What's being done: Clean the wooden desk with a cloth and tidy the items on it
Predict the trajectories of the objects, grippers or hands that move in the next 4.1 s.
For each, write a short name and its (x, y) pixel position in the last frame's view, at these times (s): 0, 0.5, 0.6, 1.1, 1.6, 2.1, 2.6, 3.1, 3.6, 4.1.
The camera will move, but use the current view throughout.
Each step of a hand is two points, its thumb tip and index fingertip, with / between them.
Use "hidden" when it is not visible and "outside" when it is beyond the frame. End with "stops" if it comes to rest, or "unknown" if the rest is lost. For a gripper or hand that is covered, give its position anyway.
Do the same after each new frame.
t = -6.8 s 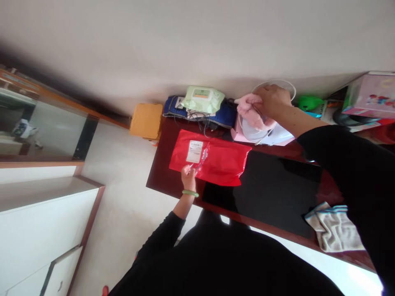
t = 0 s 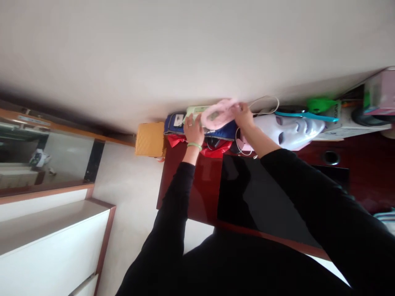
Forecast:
pink bunny-ear headband: (219, 113) (231, 112) (231, 111) (231, 117) stops
green wet wipes pack: (199, 113) (202, 111) (202, 111) (207, 111) stops
flat pink box: (248, 144) (248, 144) (248, 144) (248, 144) (298, 143) (295, 144) (288, 143) (280, 141) stops
white cloth with blue trim: (386, 220) (386, 220) (386, 220) (367, 220) (317, 168) (372, 163) (348, 165) outside outside (382, 239)
left hand: (203, 123)/(201, 115) (226, 128)/(232, 118) (226, 129)/(232, 117) (305, 166)/(300, 155) (293, 143)/(294, 141) (293, 140)/(293, 137) (267, 134)/(268, 137) (266, 130)/(266, 132) (312, 198)/(310, 175) (308, 200)/(310, 179)
right hand: (232, 108)/(234, 101) (245, 149)/(241, 137) (273, 169)/(272, 156) (320, 208)/(324, 195) (276, 169)/(272, 157) (330, 155)/(336, 142) (302, 161)/(300, 149) (387, 160)/outside outside (337, 218)/(331, 201)

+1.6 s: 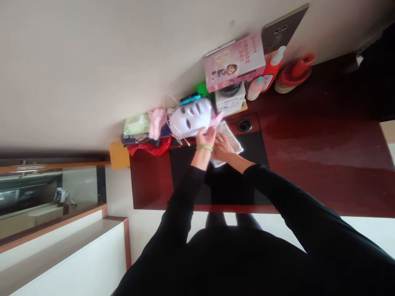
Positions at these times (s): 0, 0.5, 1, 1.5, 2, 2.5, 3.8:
white cloth with blue trim: (226, 142) (257, 127) (243, 133) (311, 118) outside (274, 191) (287, 111)
left hand: (205, 127)/(206, 126) (204, 125)/(204, 123) (183, 128)/(188, 129) (180, 125)/(186, 125) (237, 167)/(233, 148) (236, 170)/(235, 152) (235, 180)/(232, 153)
right hand: (208, 152)/(206, 142) (241, 127)/(246, 114) (223, 139)/(222, 128) (282, 117)/(289, 104) outside (251, 179)/(248, 165) (257, 116)/(254, 105)

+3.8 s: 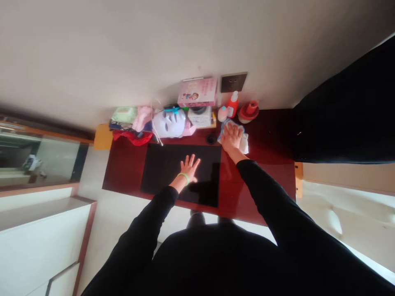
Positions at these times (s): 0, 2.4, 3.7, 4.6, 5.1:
white cloth with blue trim: (233, 136) (261, 156) (218, 190) (259, 235) (261, 204)
left hand: (194, 182)/(199, 159) (198, 182)/(200, 157) (194, 181)/(199, 165) (186, 194)/(186, 176) (186, 195)/(186, 177)
right hand: (222, 135)/(223, 126) (243, 158)/(245, 148) (207, 188)/(209, 176) (274, 234)/(275, 230) (290, 216)/(290, 206)

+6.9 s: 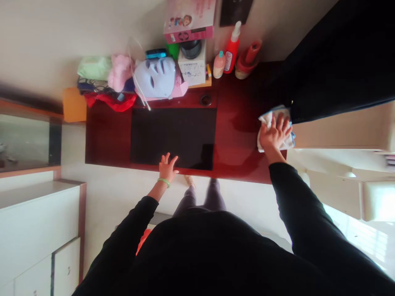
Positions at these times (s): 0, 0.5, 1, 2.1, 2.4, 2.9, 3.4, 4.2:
white cloth with blue trim: (276, 129) (214, 164) (156, 163) (150, 125) (141, 140) (104, 121) (144, 136) (219, 163)
left hand: (176, 170)/(176, 157) (172, 177)/(171, 165) (154, 177)/(149, 165) (142, 160)/(139, 152) (126, 152)/(124, 145) (90, 154)/(92, 148) (100, 155)/(102, 149) (148, 173)/(150, 165)
right hand: (264, 124)/(274, 114) (201, 161)/(211, 151) (149, 172)/(144, 163) (140, 129)/(142, 117) (132, 142)/(133, 130) (94, 124)/(99, 114) unknown

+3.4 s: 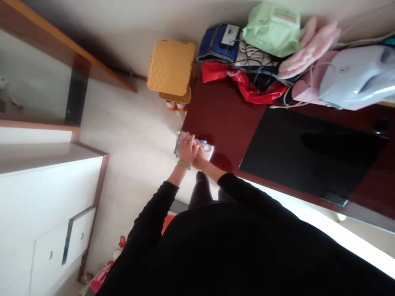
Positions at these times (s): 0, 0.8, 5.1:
white cloth with blue trim: (264, 136) (344, 193) (370, 198)
left hand: (197, 144)/(194, 135) (261, 184)/(259, 173) (242, 198)/(250, 198)

